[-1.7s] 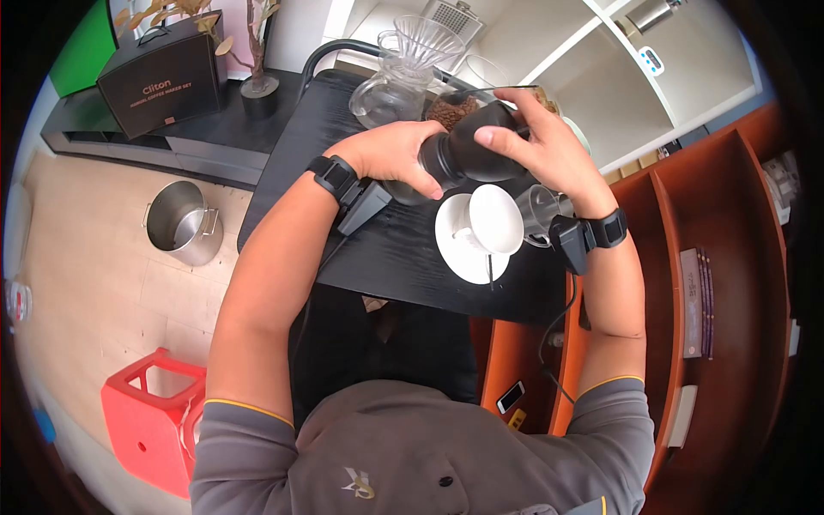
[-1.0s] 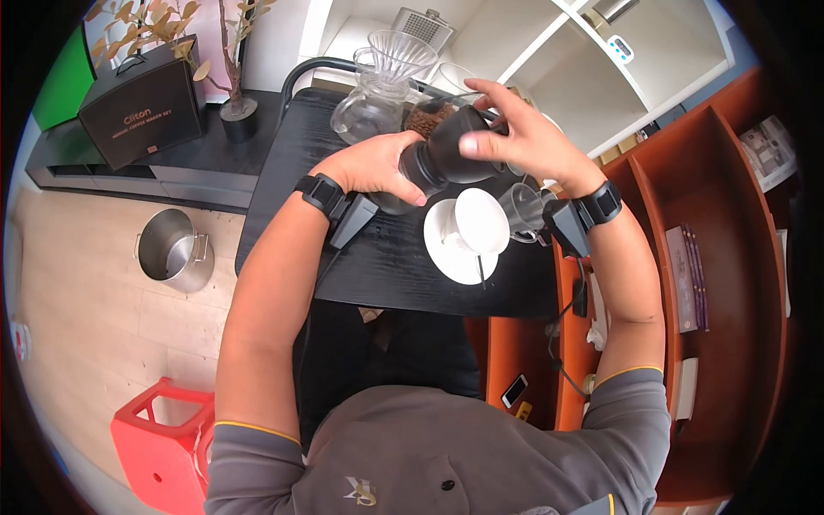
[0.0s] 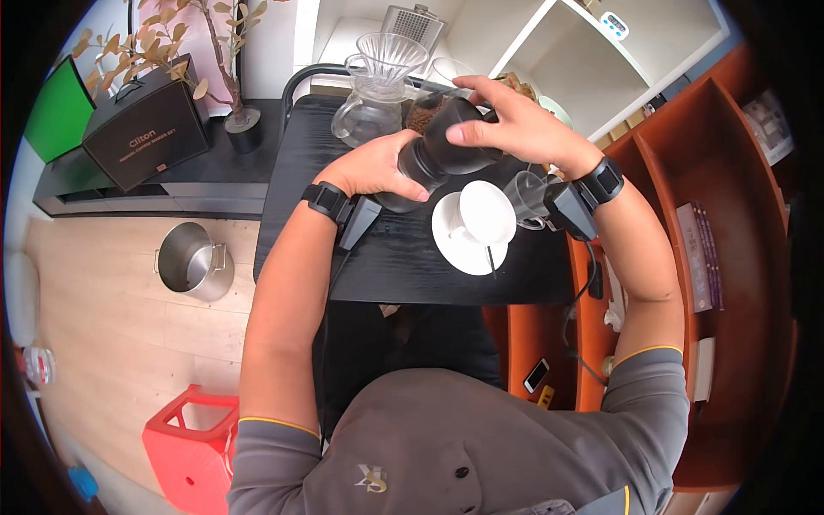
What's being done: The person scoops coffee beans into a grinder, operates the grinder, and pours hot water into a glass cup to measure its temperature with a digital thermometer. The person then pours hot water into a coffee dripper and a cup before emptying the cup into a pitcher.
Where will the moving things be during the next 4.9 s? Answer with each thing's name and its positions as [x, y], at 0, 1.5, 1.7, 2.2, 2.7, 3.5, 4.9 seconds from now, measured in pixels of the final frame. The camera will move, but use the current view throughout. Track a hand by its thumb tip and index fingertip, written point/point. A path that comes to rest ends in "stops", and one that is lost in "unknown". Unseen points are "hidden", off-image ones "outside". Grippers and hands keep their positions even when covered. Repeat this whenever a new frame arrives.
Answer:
glass grinder jar: [403, 191] [404, 186] [406, 187] [407, 190] [407, 188] [406, 189] [407, 172]
right hand: [459, 141]/[462, 86] [478, 156]/[443, 82] [465, 144]/[456, 80] [469, 147]/[463, 82] [468, 153]/[456, 79] [468, 151]/[457, 84] [458, 155]/[453, 113]

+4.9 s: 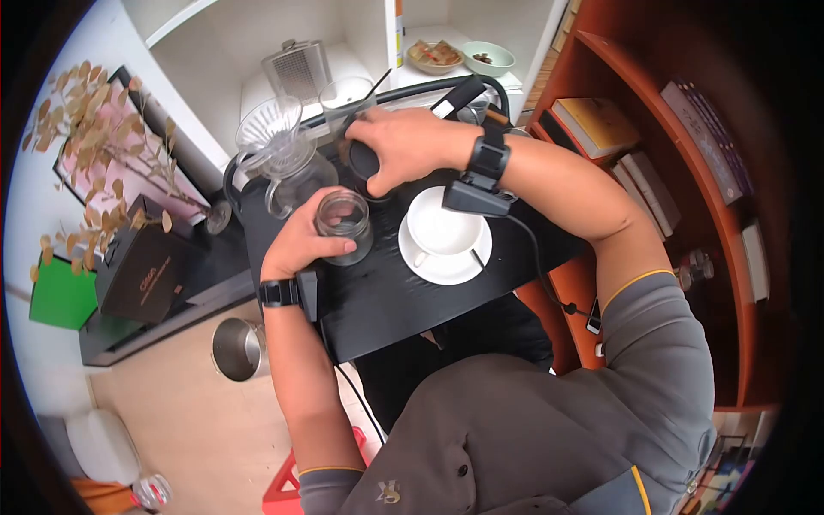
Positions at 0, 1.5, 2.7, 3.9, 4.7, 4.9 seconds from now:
steel gooseneck kettle: hidden [521, 154] [489, 176] [422, 163] [436, 132] [428, 141]
left hand: [353, 247]/[349, 192] [378, 250]/[342, 201] [374, 255]/[337, 208] unknown
right hand: [380, 184]/[357, 141] [540, 166]/[541, 178] [540, 153]/[558, 166] [460, 137]/[492, 145] [477, 99]/[509, 108] [472, 108]/[498, 114]

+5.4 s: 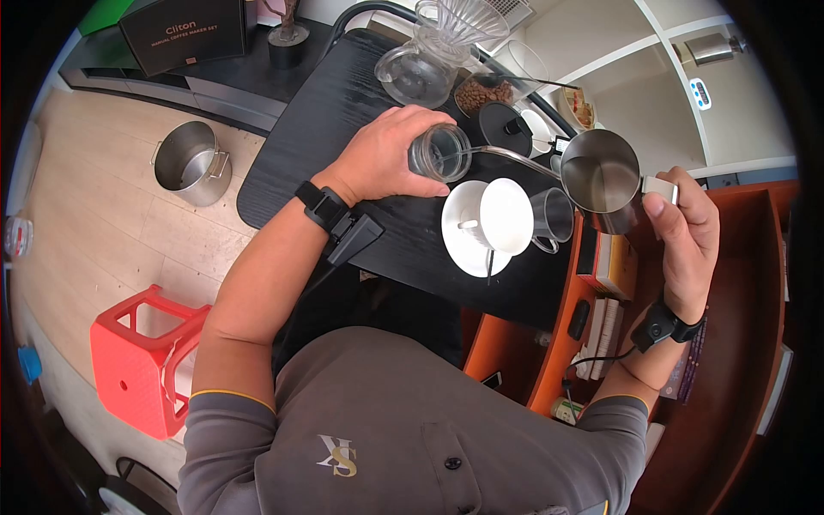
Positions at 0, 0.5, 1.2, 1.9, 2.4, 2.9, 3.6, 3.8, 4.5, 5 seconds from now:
steel gooseneck kettle: [603, 179] [578, 180] [553, 178] [551, 178] [548, 181] [549, 183] [547, 185] [550, 187] [550, 198] [557, 204]
right hand: [649, 200]/[653, 212] [622, 197]/[631, 213] [593, 191]/[601, 203] [591, 192]/[596, 204] [588, 196]/[588, 205] [589, 197]/[595, 211] [584, 198]/[604, 211] [587, 202]/[605, 214] [591, 208]/[589, 228] [603, 215]/[596, 242]

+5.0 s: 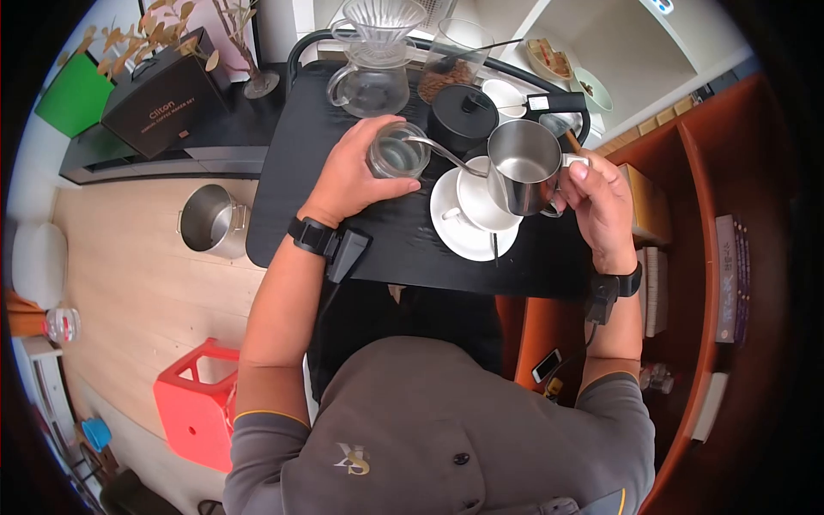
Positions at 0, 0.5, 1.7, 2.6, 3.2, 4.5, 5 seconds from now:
glass grinder jar: [398, 153] [402, 155] [403, 159] [422, 126] [481, 92] [556, 126] [565, 140]
steel gooseneck kettle: [524, 166] [625, 201] [574, 181] stops
left hand: [411, 186]/[402, 120] [415, 185]/[403, 123] [418, 187]/[402, 123] [413, 126]/[408, 81] [499, 119]/[459, 31] [567, 157]/[559, 84] [551, 161]/[578, 118]
right hand: [577, 162]/[583, 193] [667, 225]/[649, 235] [598, 201]/[588, 203] [602, 205]/[592, 205] [603, 207]/[593, 208] stops

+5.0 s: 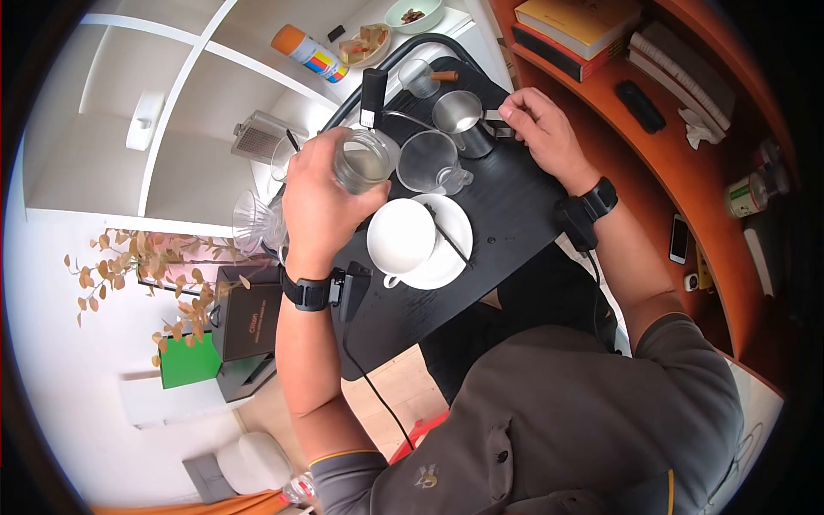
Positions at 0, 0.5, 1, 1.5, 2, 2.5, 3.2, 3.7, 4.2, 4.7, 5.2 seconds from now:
black coffee grinder top: [343, 205] [343, 205] [343, 205] [343, 205] [343, 205] [343, 205] [343, 205] [343, 205] [343, 205] [337, 205] [308, 205]
glass grinder jar: [363, 160] [386, 155] [388, 149] [388, 148] [388, 146] [268, 219] [333, 265] [334, 257] [333, 262] stops
left hand: [379, 184]/[346, 135] [387, 179]/[381, 128] [378, 171]/[383, 117] [363, 172]/[383, 108] [370, 172]/[383, 110] [302, 217]/[245, 190] [341, 266]/[310, 248] [349, 264]/[313, 237] [347, 270]/[316, 240] [345, 278]/[319, 242] [348, 278]/[318, 244]
right hand: [503, 109]/[507, 111] [505, 110]/[510, 114] [505, 111]/[510, 113] [505, 111]/[509, 112] [503, 111]/[510, 115] [502, 113]/[507, 115] [499, 111]/[504, 116] [475, 101]/[472, 79] [320, 237]/[274, 211] [352, 234]/[301, 215] [309, 236]/[261, 208]

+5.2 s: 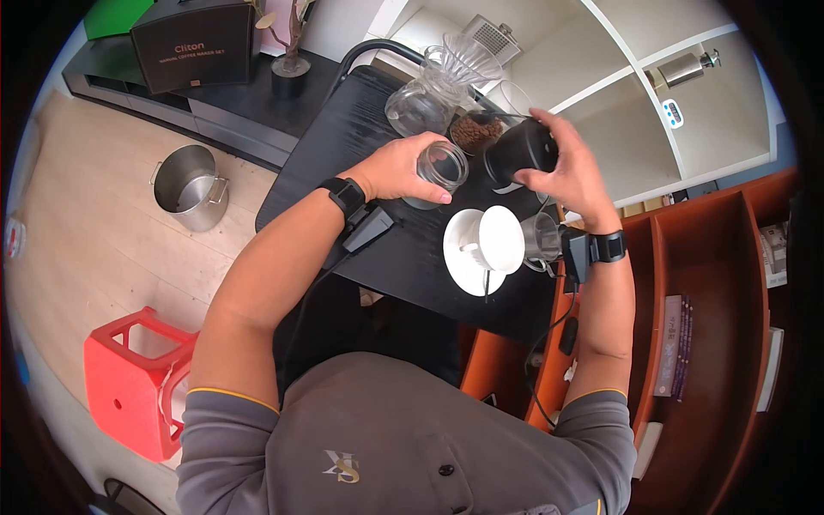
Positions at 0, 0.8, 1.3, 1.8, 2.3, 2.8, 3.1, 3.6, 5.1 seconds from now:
black coffee grinder top: [519, 153] [469, 142] stops
glass grinder jar: [436, 173] [424, 190] stops
right hand: [524, 174]/[534, 114] [481, 166]/[477, 94] [465, 158]/[480, 84] [464, 155]/[481, 83] [469, 153]/[481, 86] [459, 151]/[482, 86] [475, 166]/[472, 90] [473, 170]/[472, 92] [470, 159]/[486, 94]

